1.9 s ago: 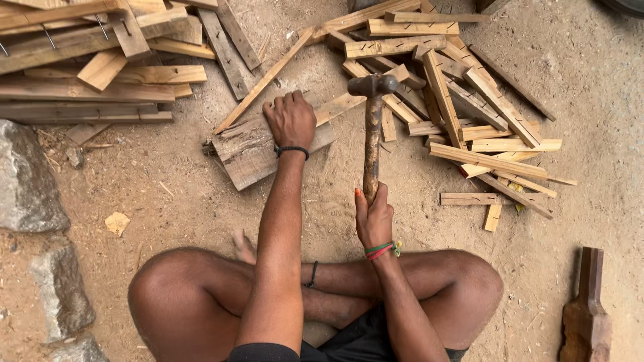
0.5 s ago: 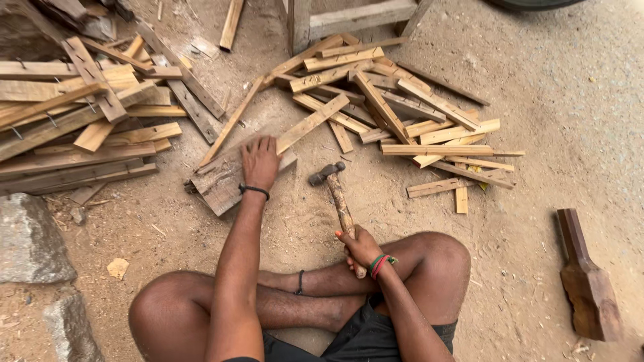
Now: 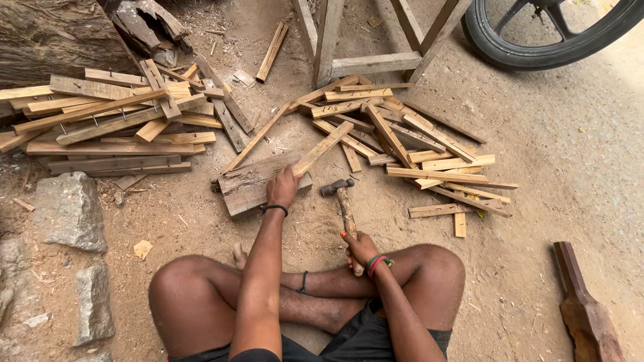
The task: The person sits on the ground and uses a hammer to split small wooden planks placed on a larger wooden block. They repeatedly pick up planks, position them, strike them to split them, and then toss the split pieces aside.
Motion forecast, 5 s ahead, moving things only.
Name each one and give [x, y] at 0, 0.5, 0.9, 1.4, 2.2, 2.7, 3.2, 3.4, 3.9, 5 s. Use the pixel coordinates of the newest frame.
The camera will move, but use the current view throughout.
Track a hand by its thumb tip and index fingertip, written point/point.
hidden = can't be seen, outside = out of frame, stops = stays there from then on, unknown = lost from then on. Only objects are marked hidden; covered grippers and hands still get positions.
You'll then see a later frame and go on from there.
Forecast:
ball-peen hammer: [347, 216] [353, 214] [352, 212] [343, 215] [342, 212] [340, 218] [339, 219] [341, 217] [342, 221] [354, 189]
plain tan wooden slat: [319, 151] [309, 104] [294, 16] [270, 16] [270, 16] hidden hidden hidden hidden hidden
short pale plank with nails: [346, 107] [346, 107] [346, 107] [346, 107] [333, 107] [265, 172] [276, 190] [278, 187] [288, 184] [287, 186]
left hand: [300, 175]/[290, 165] [290, 161]/[287, 152] [281, 54]/[238, 42] [311, 145]/[303, 129] [300, 129]/[296, 111] [249, 197]/[234, 179] [276, 207]/[241, 175] [274, 200]/[240, 175] [273, 189]/[240, 178] [275, 186]/[245, 176]
right hand: [343, 233]/[348, 243] [350, 229]/[356, 240] [345, 230]/[353, 237] [339, 237]/[350, 241] [332, 234]/[346, 236] [340, 235]/[344, 241] [336, 236]/[342, 241] [339, 230]/[344, 237] [336, 232]/[339, 235] [345, 215]/[356, 201]

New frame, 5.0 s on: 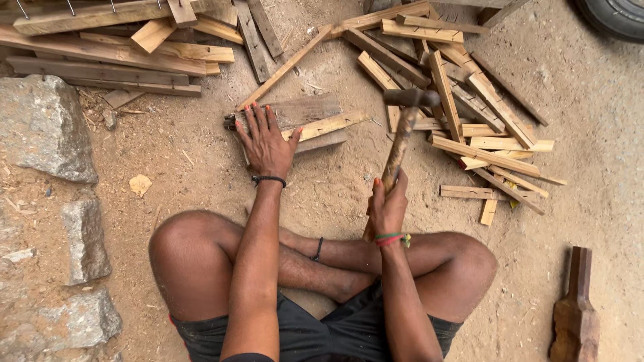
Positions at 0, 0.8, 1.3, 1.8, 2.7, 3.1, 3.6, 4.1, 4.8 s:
ball-peen hammer: [396, 153] [366, 140] [412, 165] [394, 180] [359, 197] [359, 196] [407, 126] [394, 137] [379, 127]
left hand: [300, 123]/[265, 100] [300, 122]/[265, 102] [303, 122]/[266, 94] [294, 145]/[280, 126] [313, 152]/[306, 127] [318, 133]/[302, 107] [314, 129]/[304, 116] [317, 126]/[303, 112] [326, 135]/[303, 114]
right hand: [378, 181]/[394, 167] [355, 171]/[372, 157] [382, 186]/[395, 183] [372, 198]/[378, 200] [345, 216]/[352, 211] [344, 218]/[351, 213] [390, 166]/[408, 149] [382, 169]/[398, 153] [375, 156]/[387, 141]

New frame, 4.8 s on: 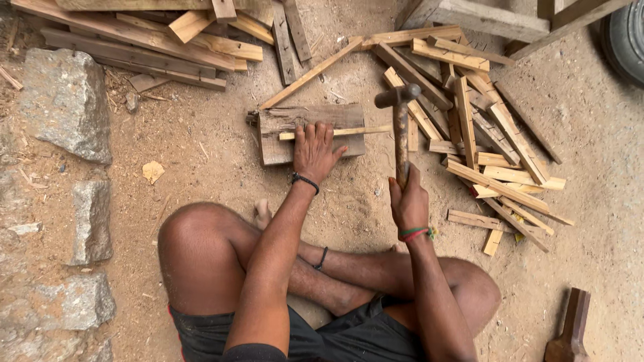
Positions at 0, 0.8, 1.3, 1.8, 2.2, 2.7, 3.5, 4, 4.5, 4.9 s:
ball-peen hammer: [401, 146] [418, 169] [445, 157] [398, 151] [409, 164] [464, 175] [396, 154] [390, 155] [385, 158] [392, 191]
left hand: [345, 147]/[325, 124] [342, 152]/[327, 123] [351, 150]/[324, 113] [338, 148]/[330, 112] [329, 148]/[330, 116] [331, 143]/[329, 114] [333, 141]/[330, 112] [331, 144]/[329, 113] [325, 147]/[327, 117] [344, 157]/[333, 120]
right hand: [393, 174]/[407, 160] [403, 194]/[413, 187] [417, 190]/[436, 178] [396, 178]/[408, 169] [400, 191]/[412, 185] [426, 196]/[442, 195] [388, 183]/[400, 179] [387, 183]/[401, 175] [381, 191]/[394, 187] [380, 197]/[382, 202]

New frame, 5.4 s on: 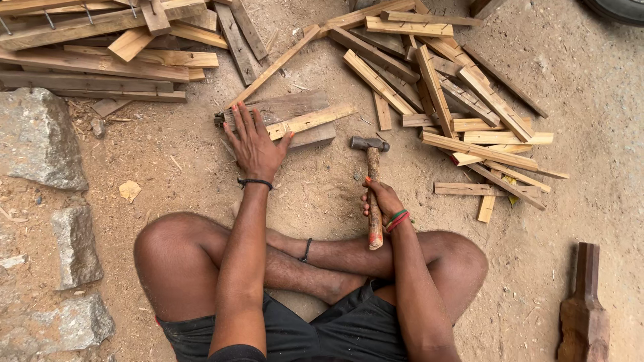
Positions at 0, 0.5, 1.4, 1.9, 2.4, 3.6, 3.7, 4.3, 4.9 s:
ball-peen hammer: [373, 186] [375, 186] [391, 172] [363, 152] [402, 151] [364, 140] [370, 156] [354, 228] [354, 228]
short pale plank with nails: [307, 121] [309, 121] [344, 111] [344, 109] [344, 110] [345, 112] [345, 112] [366, 168] [326, 196]
left hand: [292, 133]/[251, 108] [291, 130]/[248, 106] [325, 109]/[293, 87] [323, 114]/[295, 94] [321, 114]/[293, 95] [320, 118]/[298, 96] [324, 118]/[301, 95] [323, 172]/[333, 154] [331, 217]/[321, 194]
right hand: [369, 182]/[365, 187] [365, 183]/[367, 188] [375, 189]/[382, 185] [357, 170]/[368, 162] [382, 162]/[400, 156] [364, 172]/[374, 168] [369, 181]/[380, 179] [381, 179]/[420, 153] [336, 217]/[334, 215]

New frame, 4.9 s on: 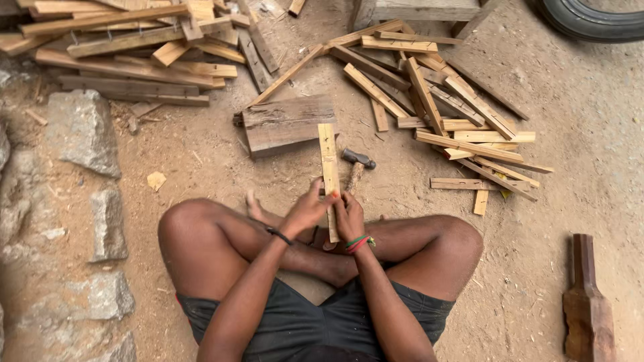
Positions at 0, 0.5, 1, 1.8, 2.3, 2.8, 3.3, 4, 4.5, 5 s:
ball-peen hammer: [352, 186] [344, 191] [347, 188] [375, 160] [359, 158] [346, 165] [338, 169] [324, 167] [335, 159] [340, 163]
short pale plank with nails: [329, 179] [313, 181] [314, 175] [317, 170] [318, 168] [318, 171] [315, 172] [314, 168] stops
left hand: [334, 195]/[325, 178] [316, 183]/[312, 184] [312, 180]/[314, 185] [316, 177]/[317, 185] [316, 177]/[317, 187] [315, 177]/[317, 184] [315, 176]/[316, 186] [313, 175]/[313, 183] stops
right hand: [338, 196]/[336, 197] [341, 196]/[355, 188] [345, 182]/[344, 188] [371, 182]/[385, 171] [363, 180]/[376, 168] [351, 189]/[361, 177] [344, 190]/[356, 177] [346, 189]/[352, 178] [351, 178]/[361, 167] [350, 187]/[360, 183]

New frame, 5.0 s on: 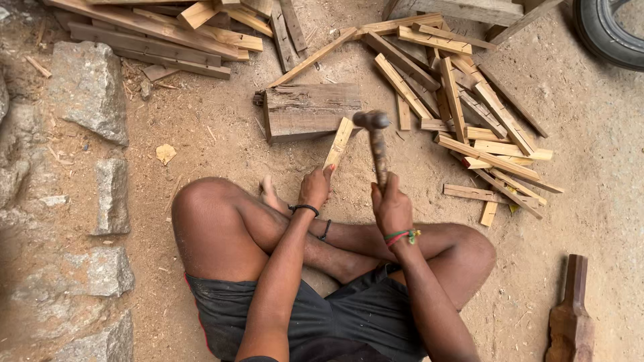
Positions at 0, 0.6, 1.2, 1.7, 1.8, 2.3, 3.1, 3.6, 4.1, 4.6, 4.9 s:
ball-peen hammer: [379, 161] [378, 202] [369, 203] [368, 202] [366, 203] [367, 199] [362, 211] [362, 213] [359, 212] stops
short pale plank with nails: [333, 158] [316, 131] outside outside stops
long thin wooden stick: [312, 58] [312, 58] [312, 58] [312, 58] [312, 58] [312, 58] [319, 59] outside outside stops
yellow grooved plank with nails: [404, 87] [404, 87] [404, 87] [404, 87] [404, 87] [404, 87] [404, 87] [404, 87] [413, 91] [419, 82] [374, 78]
left hand: [330, 165]/[329, 175] [331, 151]/[313, 148] outside [290, 113]/[279, 90] [291, 123]/[283, 98] [287, 121]/[282, 104] [314, 74]/[303, 71] outside [375, 80]/[387, 61] [380, 72]/[384, 64] [321, 82]/[324, 73]
right hand: [374, 185]/[385, 182] [369, 204]/[371, 212] [360, 198]/[366, 205] [358, 197]/[364, 205] [357, 196]/[363, 204] [362, 195]/[366, 199] [356, 209]/[370, 212] [355, 209]/[368, 211] [351, 210]/[364, 215] [348, 205]/[362, 209] [351, 202]/[365, 205]

